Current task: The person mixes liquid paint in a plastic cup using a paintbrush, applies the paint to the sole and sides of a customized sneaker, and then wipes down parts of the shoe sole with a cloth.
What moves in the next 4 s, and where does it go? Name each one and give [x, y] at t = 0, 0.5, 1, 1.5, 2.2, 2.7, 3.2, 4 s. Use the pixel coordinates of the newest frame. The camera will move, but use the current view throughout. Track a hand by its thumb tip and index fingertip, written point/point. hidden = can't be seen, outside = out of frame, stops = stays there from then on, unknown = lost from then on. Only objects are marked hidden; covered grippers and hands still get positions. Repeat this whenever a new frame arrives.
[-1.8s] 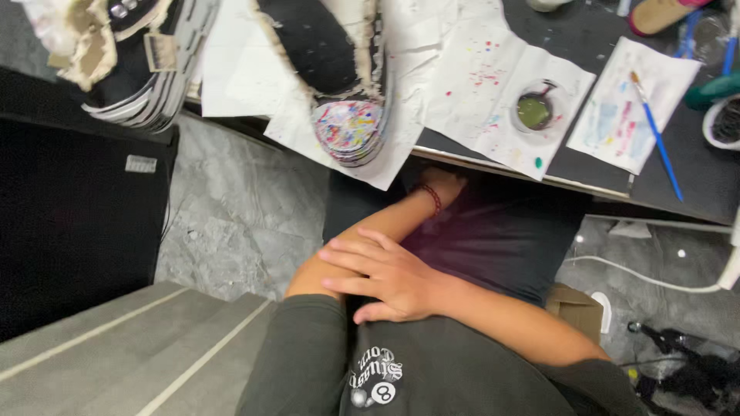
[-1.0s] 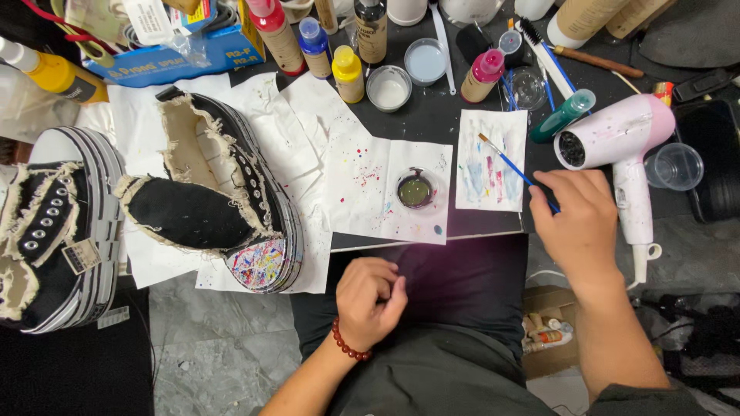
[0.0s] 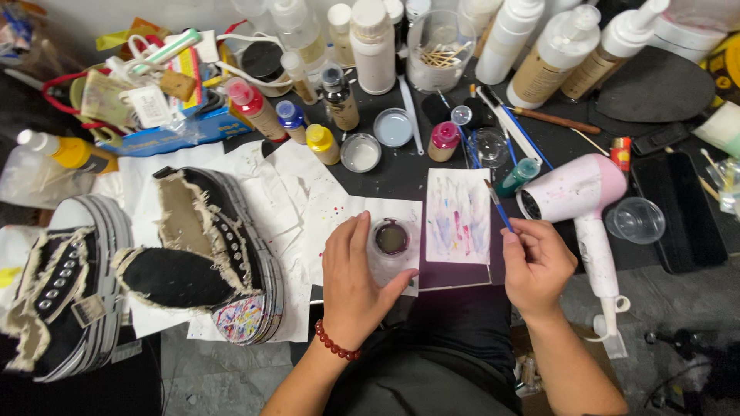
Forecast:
blue-handled paintbrush: [503, 215] [507, 226] [503, 225] [436, 304] [462, 331] [471, 333] [570, 237] [557, 235]
blue paint bottle: [293, 122] [293, 122] [298, 123] [381, 328] [421, 333] [374, 317] [367, 239] hidden
left hand: [409, 272]/[364, 213] [279, 175]/[262, 131] [288, 117]/[293, 100] [377, 346]/[372, 311] [351, 300]/[385, 285] [399, 330]/[392, 292] [353, 243]/[360, 227] [365, 234]/[371, 223]
right hand: [511, 231]/[514, 220] [515, 239]/[520, 229] [510, 237]/[513, 226] [429, 347]/[403, 296] [441, 357]/[415, 301] [416, 345]/[428, 290] [530, 235]/[508, 221] [522, 231]/[503, 220]

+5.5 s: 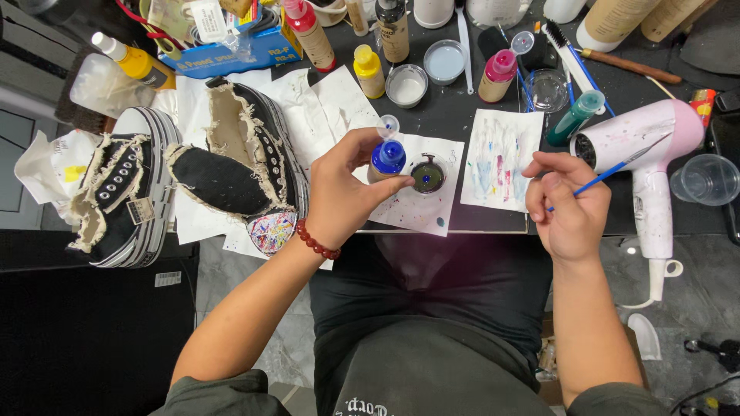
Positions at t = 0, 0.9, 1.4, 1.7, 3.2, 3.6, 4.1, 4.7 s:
blue-handled paintbrush: [604, 176] [568, 179] [537, 166] [537, 162] [461, 157] [453, 166] [455, 161] [448, 167]
clear plastic mixing cup: [428, 177] [428, 177] [428, 177] [428, 177] [427, 190] [427, 191] stops
blue paint bottle: [386, 162] [327, 38] [336, 43] [335, 55] stops
left hand: [412, 179]/[385, 132] [344, 49]/[320, 22] [345, 54]/[328, 32] [350, 92]/[321, 65] [427, 196]/[394, 143] [422, 201]/[393, 143] stops
right hand: [552, 175]/[540, 158] [553, 185]/[534, 179] [528, 186]/[519, 155] [526, 185]/[534, 142] [436, 157]/[439, 160] [432, 166]/[436, 167] stops

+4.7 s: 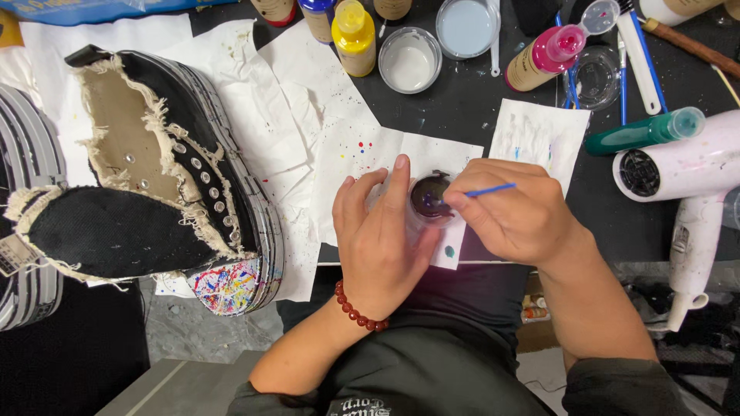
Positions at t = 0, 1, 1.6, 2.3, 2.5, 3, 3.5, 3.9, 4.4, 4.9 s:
blue-handled paintbrush: [478, 193] [493, 193] [533, 204] [545, 410] outside outside outside outside outside outside
clear plastic mixing cup: [430, 200] [431, 199] [437, 215] [450, 310] [447, 319] [441, 321] [439, 321] [436, 325] [433, 332] [433, 332]
left hand: [433, 223]/[400, 156] [436, 223]/[397, 163] [436, 235]/[398, 180] [455, 334]/[435, 290] [452, 345]/[431, 300] [441, 345]/[420, 303] [439, 342]/[417, 302] [440, 345]/[410, 312] [439, 351]/[410, 316] [441, 350]/[409, 319]
right hand: [455, 186]/[460, 189] [460, 184]/[461, 188] [489, 194]/[488, 194] [491, 390]/[496, 363] [488, 398]/[494, 374] [474, 389]/[480, 373] [487, 379]/[491, 358] [487, 398]/[487, 387] [491, 384]/[495, 372] [485, 406]/[485, 390]

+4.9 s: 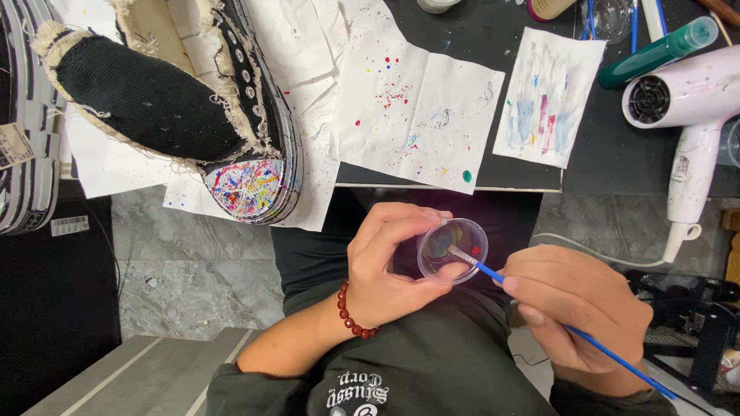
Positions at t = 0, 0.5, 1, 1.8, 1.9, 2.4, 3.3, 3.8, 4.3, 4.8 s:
blue-handled paintbrush: [560, 321] [552, 324] [562, 312] [550, 309] [576, 304] [570, 305] [580, 283] [563, 304] [550, 322] [580, 325]
clear plastic mixing cup: [452, 251] [454, 250] [451, 251] [450, 258] [448, 260] [451, 263] [453, 266] [450, 268] [448, 277] [450, 280]
left hand: [462, 262]/[436, 220] [460, 262]/[436, 222] [455, 263]/[436, 219] [462, 278]/[436, 226] [462, 279]/[434, 228] [462, 281]/[435, 228] [461, 285]/[438, 233] [459, 290]/[434, 234] [458, 298]/[436, 241] [460, 296]/[439, 247]
right hand: [512, 296]/[514, 277] [515, 302]/[512, 284] [516, 286]/[514, 271] [512, 288]/[508, 272] [518, 284]/[516, 266] [520, 278]/[518, 262] [531, 258]/[530, 256] [504, 278]/[511, 267] [492, 305]/[502, 285] [506, 294]/[512, 279]

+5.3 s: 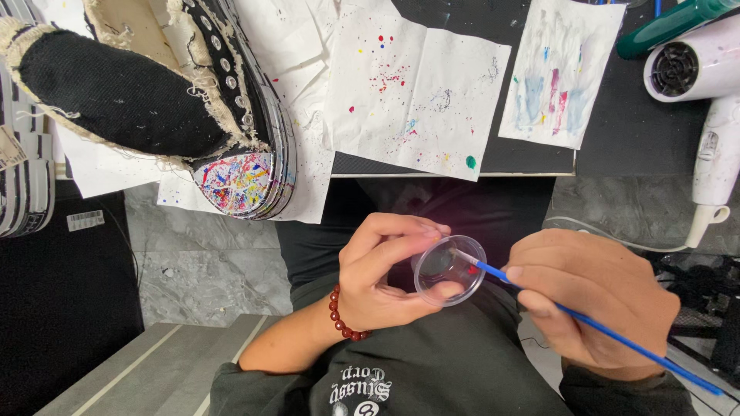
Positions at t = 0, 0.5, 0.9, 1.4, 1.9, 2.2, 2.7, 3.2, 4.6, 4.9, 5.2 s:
blue-handled paintbrush: [583, 318] [581, 315] [586, 322] [559, 332] [561, 333] [560, 322] [561, 326] [587, 272] [542, 313] [549, 321] [573, 305]
clear plastic mixing cup: [449, 270] [446, 268] [445, 269] [444, 267] [443, 266] [442, 267] [441, 264] [442, 261] [439, 254] stops
left hand: [460, 287]/[435, 237] [456, 285]/[430, 234] [457, 286]/[430, 235] [456, 283]/[427, 235] [455, 285]/[425, 234] [454, 284]/[427, 235] [454, 282]/[424, 232] [452, 279]/[425, 230] [445, 277]/[429, 215] [447, 274]/[423, 217] [444, 276]/[420, 220]
right hand: [510, 283]/[519, 262] [526, 296]/[522, 269] [538, 294]/[526, 267] [498, 315]/[501, 294] [501, 304]/[503, 283] [502, 290]/[506, 269] [493, 301]/[502, 279] [545, 257]/[531, 244] [491, 301]/[496, 280] [507, 316]/[505, 290] [528, 292]/[516, 270]

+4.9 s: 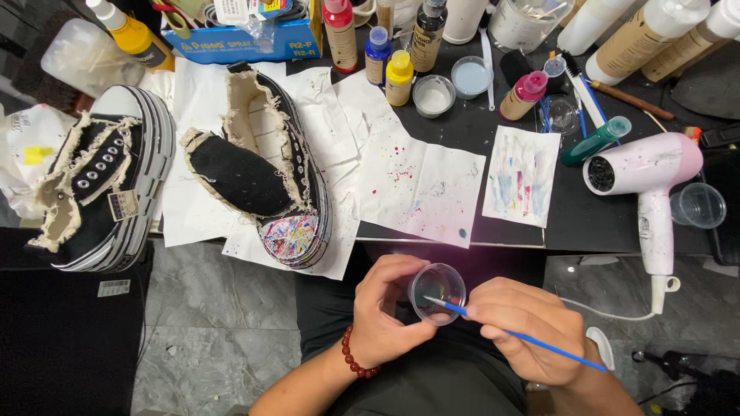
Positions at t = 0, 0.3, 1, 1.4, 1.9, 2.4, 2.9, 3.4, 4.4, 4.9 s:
blue-handled paintbrush: [515, 333] [529, 319] [521, 338] [509, 348] [537, 322] [536, 332] [529, 336] [527, 332] [529, 321] [531, 326]
clear plastic mixing cup: [437, 294] [436, 292] [429, 300] [429, 305] stops
left hand: [442, 316]/[421, 266] [439, 316]/[419, 267] [424, 331]/[423, 267] [419, 336]/[421, 271] [423, 339]/[423, 276] stops
right hand: [484, 331]/[482, 312] [498, 312]/[488, 295] [483, 322]/[477, 307] [472, 340]/[468, 320] [495, 315]/[488, 295] [488, 318]/[487, 298] [482, 320]/[482, 302] [480, 323]/[477, 308] [504, 315]/[491, 299] [503, 320]/[490, 304]

